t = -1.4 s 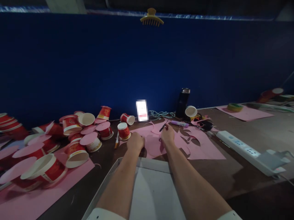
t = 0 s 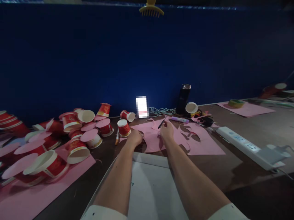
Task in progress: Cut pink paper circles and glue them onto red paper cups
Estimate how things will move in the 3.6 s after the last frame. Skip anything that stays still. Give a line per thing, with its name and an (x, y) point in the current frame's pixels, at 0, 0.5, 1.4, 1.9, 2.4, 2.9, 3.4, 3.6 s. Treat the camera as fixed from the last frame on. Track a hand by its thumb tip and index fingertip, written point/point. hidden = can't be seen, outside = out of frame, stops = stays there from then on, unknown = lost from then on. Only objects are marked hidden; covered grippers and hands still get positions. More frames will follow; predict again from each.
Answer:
pink paper sheet with scalloped edge: (153, 134) (154, 131) (139, 108) (130, 107) (127, 110) (124, 119) (127, 116) (127, 117)
black-handled scissors: (161, 124) (162, 124) (157, 123) (158, 120) (152, 128) (150, 126) stops
right hand: (163, 124)/(160, 121) (163, 124)/(161, 121) (157, 120)/(158, 116) (154, 121)/(154, 118) (148, 127)/(146, 124) stops

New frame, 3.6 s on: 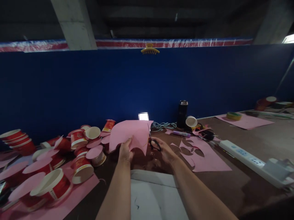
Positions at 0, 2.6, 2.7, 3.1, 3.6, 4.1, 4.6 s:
pink paper sheet with scalloped edge: (131, 133) (126, 133) (125, 133) (125, 133) (126, 133) (127, 133) (131, 132)
right hand: (152, 142)/(148, 139) (147, 147)/(145, 141) (147, 147)/(146, 141) (149, 147)/(147, 141) (151, 148)/(148, 143) stops

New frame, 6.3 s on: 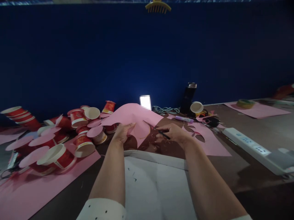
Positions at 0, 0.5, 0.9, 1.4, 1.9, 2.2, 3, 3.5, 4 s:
pink paper sheet with scalloped edge: (135, 116) (137, 118) (139, 117) (140, 119) (137, 119) (137, 118) (139, 119) (139, 120) (142, 121)
left hand: (136, 123)/(136, 119) (137, 124)/(138, 122) (137, 125)/(138, 121) (138, 126)/(139, 121) (139, 124)/(138, 121) (140, 126)/(139, 125) (140, 127)/(140, 128) (141, 128)/(140, 129) (136, 120)/(137, 119)
right hand: (157, 136)/(154, 130) (157, 136)/(154, 132) (157, 136)/(154, 133) (158, 138)/(158, 138) (156, 136)/(154, 133) (156, 137)/(152, 131) (157, 137)/(155, 136) (158, 138)/(155, 137) (159, 133)/(157, 132)

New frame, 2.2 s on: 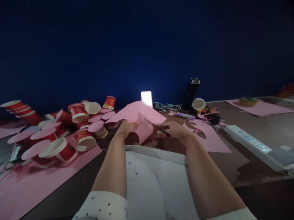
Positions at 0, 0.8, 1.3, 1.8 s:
pink paper sheet with scalloped edge: (138, 114) (140, 114) (141, 115) (144, 117)
left hand: (141, 121)/(140, 120) (142, 123)/(141, 124) (142, 123)/(141, 125) (137, 116)/(138, 114)
right hand: (157, 133)/(153, 127) (158, 132)/(156, 132) (159, 134)/(157, 133) (160, 128)/(158, 128)

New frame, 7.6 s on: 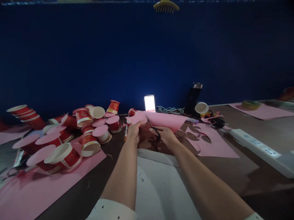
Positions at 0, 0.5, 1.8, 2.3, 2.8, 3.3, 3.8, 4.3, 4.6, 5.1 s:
pink paper sheet with scalloped edge: (156, 120) (156, 120) (158, 121) (155, 124) (152, 122) (152, 120) (148, 118) (150, 117) (151, 117) (153, 117)

